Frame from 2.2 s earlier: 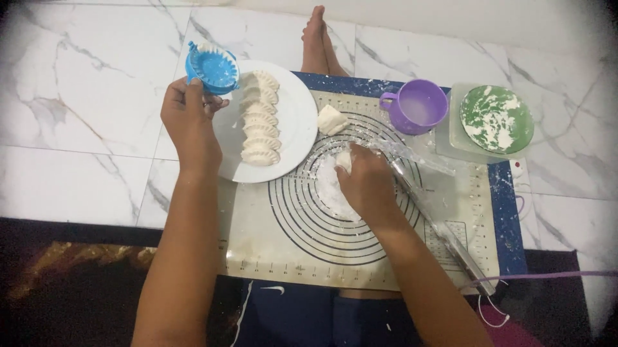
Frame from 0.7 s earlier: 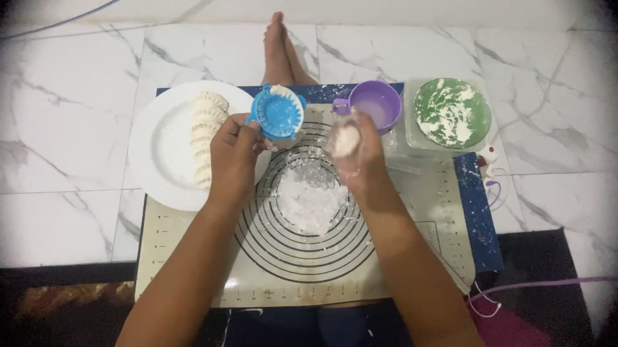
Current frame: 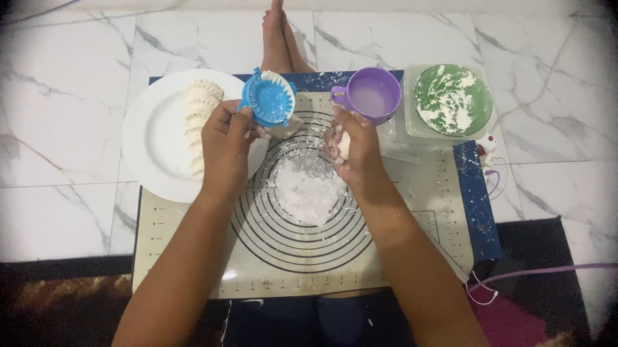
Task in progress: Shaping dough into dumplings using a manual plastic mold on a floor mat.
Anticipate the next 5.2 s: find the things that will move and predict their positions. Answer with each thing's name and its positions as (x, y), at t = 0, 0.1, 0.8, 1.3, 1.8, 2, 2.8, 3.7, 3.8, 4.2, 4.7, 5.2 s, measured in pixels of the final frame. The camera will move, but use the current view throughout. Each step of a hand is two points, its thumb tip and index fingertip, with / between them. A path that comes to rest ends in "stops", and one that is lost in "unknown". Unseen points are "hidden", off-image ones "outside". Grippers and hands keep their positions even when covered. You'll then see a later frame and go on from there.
blue plastic dumpling mold: (268, 99) (270, 100) (271, 99) (272, 103) (277, 119) (275, 127) (284, 133) (285, 134) (285, 135) (288, 136) (288, 133) (296, 127)
round dough ball: (344, 145) (343, 144) (345, 152) (303, 161) stops
left hand: (249, 108)/(254, 108) (249, 109)/(254, 109) (251, 107)/(256, 108) (246, 109)/(257, 103) (244, 108)/(271, 106) (280, 120)/(277, 118) (291, 135)/(288, 127) (290, 136)/(288, 126) (291, 136)/(288, 126) (291, 138)/(290, 125) (293, 134)/(293, 123) (295, 137)/(298, 120)
right hand: (337, 103)/(341, 127) (340, 104)/(336, 121) (349, 100)/(343, 131) (317, 142)/(319, 134) (344, 147)/(355, 142) (347, 142)/(354, 141) (307, 131)/(315, 127) (308, 127)/(309, 124) (309, 127)/(309, 124) (315, 132)/(315, 132) (317, 141)/(315, 140) (323, 125)/(322, 123)

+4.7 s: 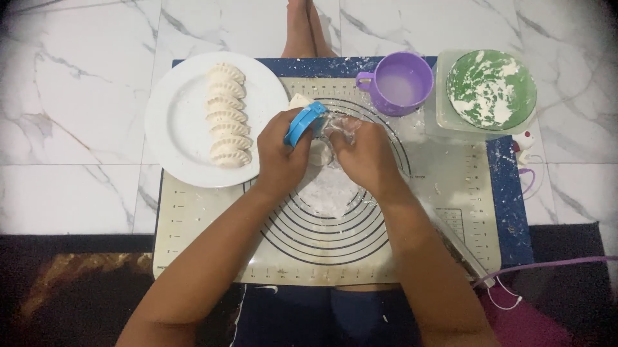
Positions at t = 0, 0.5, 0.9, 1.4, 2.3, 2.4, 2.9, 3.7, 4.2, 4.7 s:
blue plastic dumpling mold: (304, 123) (313, 117) (312, 116) (300, 109) (301, 111) (301, 110) (304, 112) (310, 115) (313, 121) (316, 125)
left hand: (309, 124)/(309, 112) (311, 128)/(315, 110) (310, 125)/(313, 110) (302, 109)/(297, 98) (306, 108)/(292, 98) (306, 107)/(288, 97) (310, 110)/(294, 98) (313, 116)/(305, 105) (316, 119)/(310, 105) (314, 125)/(318, 111)
right hand: (335, 132)/(332, 131) (341, 116)/(341, 113) (341, 123)/(341, 128) (336, 122)/(338, 125) (333, 119)/(336, 125) (333, 121)/(334, 128) (335, 118)/(337, 126) (342, 115)/(346, 119) (338, 116)/(344, 118) (345, 113)/(350, 116)

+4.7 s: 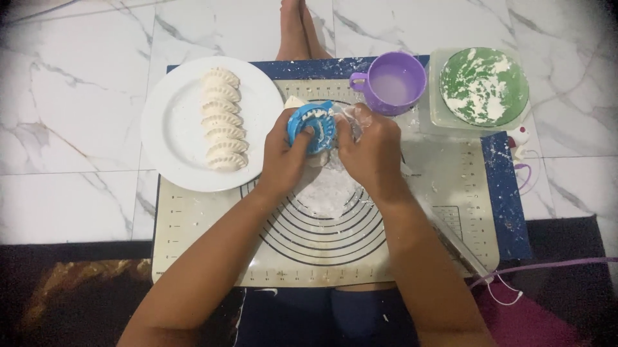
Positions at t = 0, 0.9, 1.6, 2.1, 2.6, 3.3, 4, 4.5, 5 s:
left hand: (310, 129)/(314, 115) (301, 121)/(306, 111) (304, 122)/(310, 114) (307, 126)/(315, 116) (308, 127)/(316, 117) (305, 126)/(313, 115) (307, 126)/(315, 116) (302, 125)/(316, 118) (301, 122)/(318, 118)
right hand: (341, 116)/(346, 119) (338, 116)/(343, 118) (327, 125)/(330, 128) (336, 120)/(342, 120) (333, 122)/(340, 119) (329, 124)/(332, 127) (331, 125)/(338, 131) (334, 121)/(339, 127) (336, 121)/(342, 125)

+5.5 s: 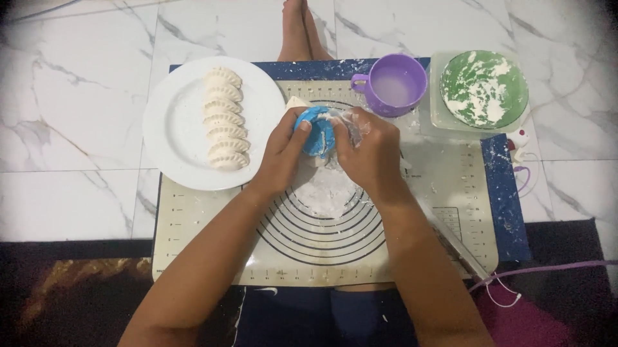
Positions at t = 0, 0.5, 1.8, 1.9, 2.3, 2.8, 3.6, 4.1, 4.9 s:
blue plastic dumpling mold: (316, 130) (316, 131) (319, 134) (319, 134) (319, 132) (297, 116) (273, 214) (276, 209) (284, 140)
round dough ball: (319, 161) (319, 161) (319, 161) (319, 161) (319, 161) (319, 161) (319, 161) (315, 144) (337, 168)
left hand: (305, 120)/(322, 116) (304, 120)/(321, 117) (308, 124)/(326, 120) (309, 124)/(326, 120) (306, 124)/(325, 120) (277, 106)/(296, 101) (281, 203)/(286, 192) (279, 193)/(285, 174) (260, 123)/(265, 109)
right hand: (338, 118)/(342, 125) (337, 120)/(343, 118) (337, 122)/(345, 119) (336, 123)/(344, 120) (332, 129)/(340, 124) (336, 146)/(349, 137) (304, 174)/(311, 145) (313, 155)/(317, 136) (337, 174)/(347, 159)

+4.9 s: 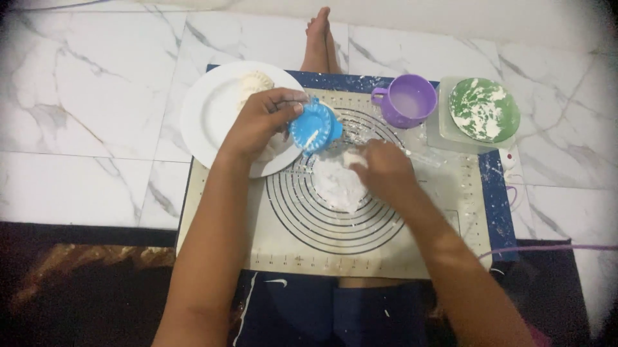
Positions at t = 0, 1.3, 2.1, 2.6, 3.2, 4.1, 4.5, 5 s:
blue plastic dumpling mold: (315, 127) (321, 99) (338, 106) (327, 127) (309, 186) (306, 200) (308, 195) (308, 195)
round dough ball: (353, 159) (349, 160) (346, 160) (346, 160) (355, 181) (373, 184) (362, 166) (360, 149)
left hand: (299, 109)/(301, 99) (305, 101)/(310, 90) (323, 111)/(327, 101) (314, 121)/(319, 120) (304, 171)/(310, 164) (308, 183)/(317, 175) (316, 168)/(323, 160) (319, 146)/(323, 132)
right hand: (351, 165)/(360, 155) (355, 161)/(356, 146) (355, 119)/(359, 116) (352, 169)/(359, 161) (362, 190)/(368, 180) (379, 194)/(387, 192) (369, 169)/(377, 169) (364, 155)/(373, 155)

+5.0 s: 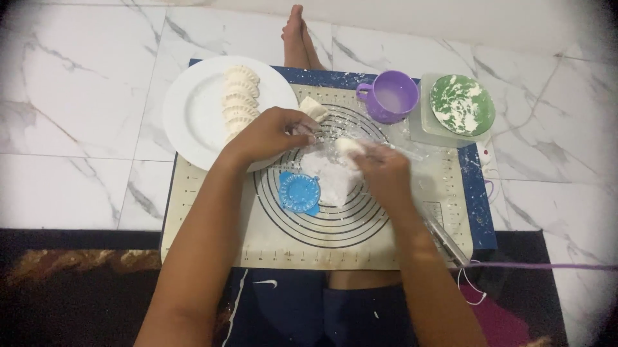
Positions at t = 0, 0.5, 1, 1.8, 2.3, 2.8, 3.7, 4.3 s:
round dough ball: (349, 147) (382, 142) (347, 179) (348, 183) (343, 173) (351, 174) (358, 157) (360, 125)
left hand: (310, 144)/(313, 131) (306, 130)/(307, 119) (304, 127)/(308, 120) (302, 126)/(309, 118) (304, 125)/(309, 118) (304, 125)/(309, 118) (303, 126)/(308, 120) (310, 128)/(313, 121)
right hand: (352, 152)/(360, 153) (388, 115)/(380, 133) (345, 176)/(339, 157) (346, 179)/(346, 171) (339, 169)/(337, 155) (347, 171)/(346, 154) (350, 158)/(345, 157) (364, 95)/(362, 116)

